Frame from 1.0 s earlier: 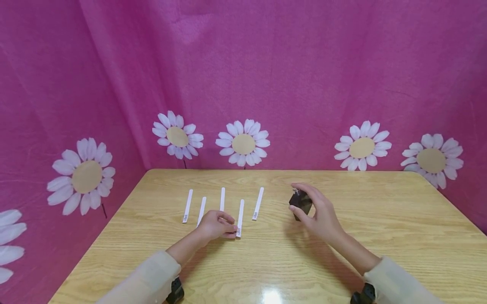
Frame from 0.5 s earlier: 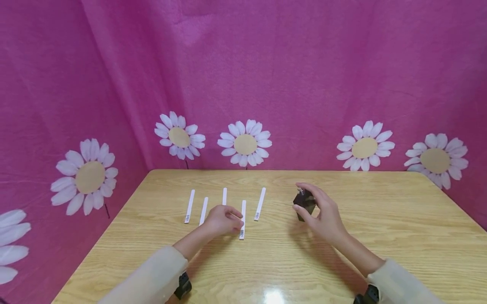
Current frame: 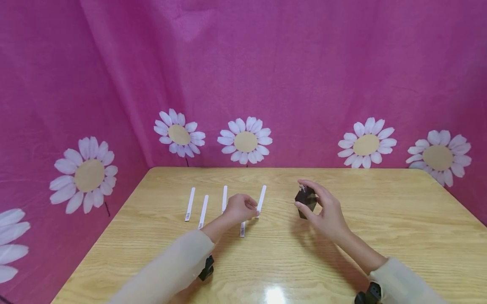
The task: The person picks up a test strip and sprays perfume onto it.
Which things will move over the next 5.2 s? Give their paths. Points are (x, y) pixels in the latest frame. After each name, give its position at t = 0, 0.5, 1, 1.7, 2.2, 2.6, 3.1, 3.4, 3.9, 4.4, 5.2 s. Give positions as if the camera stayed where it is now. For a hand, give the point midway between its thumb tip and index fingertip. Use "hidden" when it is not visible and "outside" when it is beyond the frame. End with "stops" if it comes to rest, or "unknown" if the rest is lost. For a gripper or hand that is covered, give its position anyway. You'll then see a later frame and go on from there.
white paper test strip: (261, 201) (276, 205) (281, 209) (288, 214) (277, 208) (271, 208) (267, 207) (268, 207) (268, 207) (269, 210) (268, 199)
black perfume bottle: (306, 201) (314, 200) (319, 201) (326, 207) (322, 210) (313, 207) (308, 197) (306, 197) (305, 200) (304, 206) (310, 207)
left hand: (260, 209) (267, 209) (272, 211) (276, 215) (270, 215) (269, 214) (266, 214) (267, 214) (268, 214) (269, 217) (270, 206)
right hand: (299, 191) (305, 190) (312, 191) (318, 196) (313, 200) (305, 197) (299, 189) (297, 189) (296, 192) (295, 197) (301, 199)

